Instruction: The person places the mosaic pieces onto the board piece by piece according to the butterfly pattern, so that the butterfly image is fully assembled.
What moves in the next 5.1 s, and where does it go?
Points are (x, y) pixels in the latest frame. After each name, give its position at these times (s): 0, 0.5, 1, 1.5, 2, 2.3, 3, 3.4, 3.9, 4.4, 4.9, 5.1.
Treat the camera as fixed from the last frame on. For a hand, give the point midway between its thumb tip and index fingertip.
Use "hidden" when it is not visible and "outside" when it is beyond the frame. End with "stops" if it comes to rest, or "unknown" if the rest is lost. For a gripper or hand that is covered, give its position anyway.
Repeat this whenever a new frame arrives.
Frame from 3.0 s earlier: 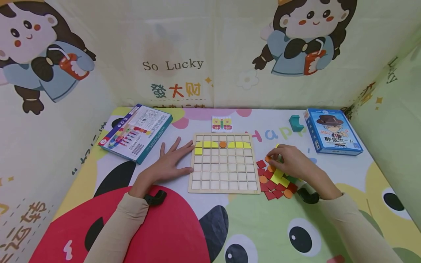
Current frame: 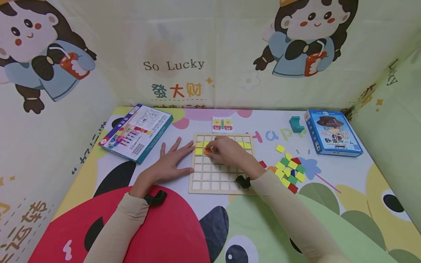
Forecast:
yellow square mosaic piece: (280, 148) (280, 148) (280, 148) (280, 148) (279, 147) (268, 146) (223, 151) (215, 152) stops
right hand: (206, 154) (220, 149) (264, 146) (283, 152) (281, 151) (270, 150) (225, 154) (217, 155) (216, 155) (218, 156) (246, 159) (267, 164)

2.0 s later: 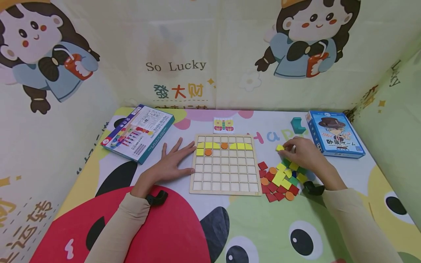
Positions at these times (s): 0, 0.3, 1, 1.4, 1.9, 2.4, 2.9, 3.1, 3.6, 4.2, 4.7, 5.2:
yellow square mosaic piece: (280, 148) (269, 147) (224, 152) (217, 152) stops
right hand: (282, 152) (272, 151) (226, 155) (218, 156) (217, 155) (219, 157) (247, 160) (268, 164) (304, 173) (307, 176) stops

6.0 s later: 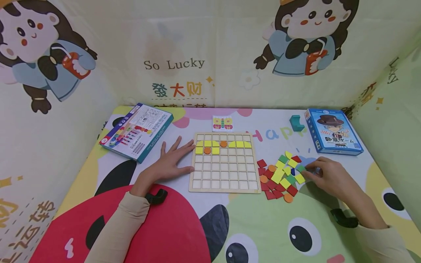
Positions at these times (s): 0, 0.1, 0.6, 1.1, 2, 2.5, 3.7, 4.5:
green square mosaic piece: (301, 168) (301, 168) (303, 168) (287, 161) (227, 152) (224, 151) stops
right hand: (306, 175) (306, 174) (308, 174) (291, 167) (230, 155) (226, 154) (258, 155) (286, 172)

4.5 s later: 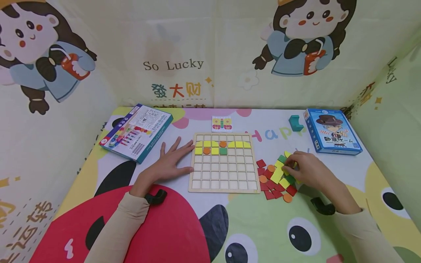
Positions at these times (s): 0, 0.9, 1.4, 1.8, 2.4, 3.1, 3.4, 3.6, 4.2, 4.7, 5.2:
yellow square mosaic piece: (279, 165) (274, 161) (274, 160) (254, 154) (232, 151) stops
orange round mosaic piece: (271, 168) (271, 168) (271, 168) hidden hidden hidden hidden hidden (271, 168) (269, 164) (256, 156)
right hand: (285, 172) (278, 168) (277, 166) (257, 158) (235, 155) (234, 155) (247, 154) (260, 154) (272, 172) (271, 169) (257, 160)

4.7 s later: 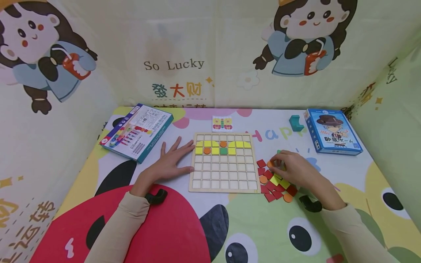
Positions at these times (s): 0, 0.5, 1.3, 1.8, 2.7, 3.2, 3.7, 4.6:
orange round mosaic piece: (270, 164) (256, 156) (240, 150) stops
yellow square mosaic piece: hidden hidden hidden hidden (276, 171) (275, 168) (274, 165) (248, 151)
right hand: (271, 169) (257, 160) (238, 154) (253, 154) (280, 176) (278, 174) (277, 171) (252, 155)

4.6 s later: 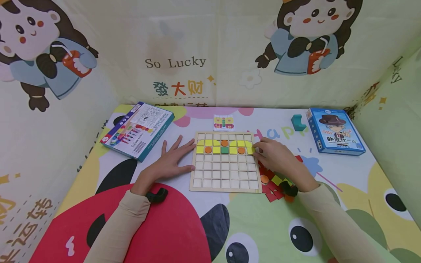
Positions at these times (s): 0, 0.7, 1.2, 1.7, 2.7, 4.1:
yellow square mosaic piece: hidden hidden hidden (288, 167) (278, 166) (246, 159)
right hand: (254, 155) (254, 155) (278, 160) (291, 170) (280, 170) (249, 165)

